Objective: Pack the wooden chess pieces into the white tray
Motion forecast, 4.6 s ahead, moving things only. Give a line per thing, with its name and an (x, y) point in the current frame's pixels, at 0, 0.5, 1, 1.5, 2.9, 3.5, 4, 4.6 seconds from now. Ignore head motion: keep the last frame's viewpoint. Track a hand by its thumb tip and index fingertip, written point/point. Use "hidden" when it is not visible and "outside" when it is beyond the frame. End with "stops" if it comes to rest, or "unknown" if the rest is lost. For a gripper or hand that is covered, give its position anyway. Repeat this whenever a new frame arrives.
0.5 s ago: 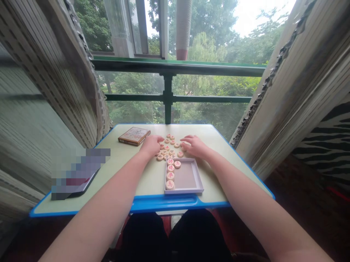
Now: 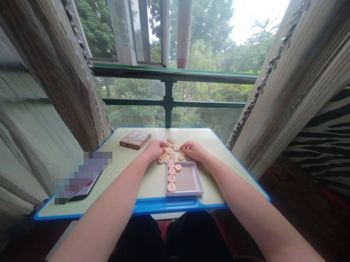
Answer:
round wooden chess piece with red character: hidden hidden (180, 149) (182, 146) (177, 142) (177, 144) (178, 148) (179, 149)
left hand: (161, 151)/(167, 147) (169, 148)/(169, 149) (171, 145)/(171, 147) (175, 147)/(174, 148) (179, 146)/(176, 144) (179, 147)/(176, 144) (181, 151)/(179, 146) (180, 152)/(179, 149)
right hand: (183, 149)/(179, 150) (186, 147)/(180, 146) (181, 149)/(180, 146) (181, 148)/(180, 145) (181, 146)/(177, 141) (180, 145)/(178, 142) (181, 146)/(178, 144) (182, 153)/(180, 149)

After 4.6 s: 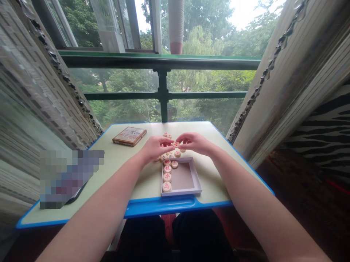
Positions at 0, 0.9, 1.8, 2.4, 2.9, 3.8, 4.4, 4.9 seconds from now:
round wooden chess piece with red character: (176, 144) (174, 162) stops
left hand: (176, 148)/(175, 144) (173, 164)/(174, 160) (171, 162)/(172, 160) (170, 166)/(167, 163) (166, 141)/(168, 139) (164, 132)/(169, 130) (168, 136)/(169, 137) (166, 134)/(167, 134)
right hand: (178, 148)/(176, 144) (178, 165)/(177, 161) (178, 167)/(176, 161) (176, 167)/(175, 161) (178, 145)/(177, 144) (174, 133)/(171, 132) (170, 137)/(170, 136) (170, 136)/(170, 134)

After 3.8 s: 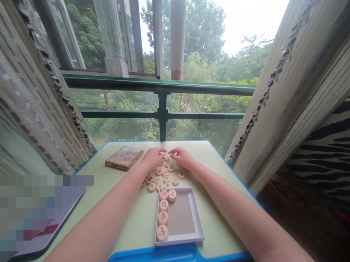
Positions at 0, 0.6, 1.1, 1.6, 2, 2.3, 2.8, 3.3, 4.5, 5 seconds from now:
round wooden chess piece with red character: hidden (167, 159) (167, 157) (167, 154) (168, 155) (170, 157) (172, 159) (171, 157) (180, 186) (175, 207)
left hand: (161, 155)/(166, 152) (166, 159)/(167, 160) (163, 157)/(164, 156) (166, 156)/(166, 152) (169, 156)/(165, 156) (169, 159)/(170, 155) (166, 157)/(167, 155) (170, 160)/(171, 155) (180, 195)/(178, 186) (169, 189)/(169, 187)
right hand: (172, 156)/(169, 154) (167, 160)/(167, 158) (168, 159)/(168, 157) (169, 156)/(168, 152) (170, 155)/(168, 154) (172, 157)/(170, 156) (176, 163)/(170, 159) (173, 160)/(173, 152) (182, 193)/(181, 186) (176, 215)/(179, 210)

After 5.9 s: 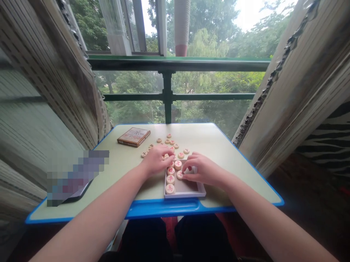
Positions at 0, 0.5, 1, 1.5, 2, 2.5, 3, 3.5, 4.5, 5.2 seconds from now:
round wooden chess piece with red character: (181, 156) (181, 156) (181, 156) (181, 156) (181, 156) (181, 155) (180, 154) (177, 154) (180, 172) (180, 172)
left hand: (173, 156)/(174, 158) (174, 157)/(174, 160) (173, 158)/(175, 161) (173, 158)/(175, 160) (173, 158)/(175, 160) (170, 151)/(174, 148) (169, 149)/(172, 145) (177, 156)/(178, 152) (179, 173)/(178, 171) (179, 173)/(178, 171)
right hand: (182, 177)/(183, 174) (180, 175)/(180, 173) (182, 174)/(181, 173) (182, 174)/(179, 173) (187, 155)/(183, 154) (184, 153)/(182, 152) (181, 154)/(180, 152) (180, 156)/(177, 152) (180, 176)/(182, 171) (180, 177)/(182, 171)

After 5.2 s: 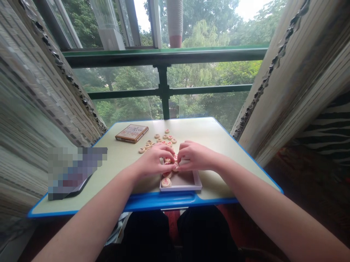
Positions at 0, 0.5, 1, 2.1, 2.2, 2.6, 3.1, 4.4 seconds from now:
left hand: (175, 167)/(175, 164) (176, 167)/(175, 166) (172, 160)/(174, 160) (165, 151)/(173, 157) (165, 152)/(173, 157) (163, 147)/(172, 148) (163, 131)/(168, 128) (168, 137)/(170, 131)
right hand: (177, 170)/(179, 164) (177, 170)/(178, 165) (178, 166)/(179, 162) (181, 159)/(177, 161) (180, 159)/(176, 161) (182, 154)/(177, 156) (181, 142)/(174, 143) (171, 131)/(172, 129)

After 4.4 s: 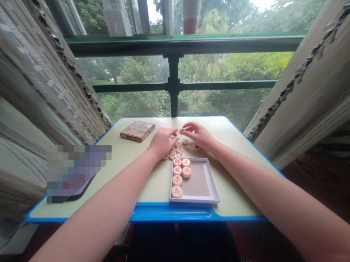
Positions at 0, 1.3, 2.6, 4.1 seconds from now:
round wooden chess piece with red character: (182, 131) (183, 135) (188, 181) (185, 179)
left hand: (177, 138)/(179, 131) (179, 136)/(181, 133) (186, 169)/(184, 168) (180, 160)/(175, 169)
right hand: (182, 132)/(182, 129) (182, 137)/(182, 134) (191, 193)/(193, 189) (189, 190)/(189, 189)

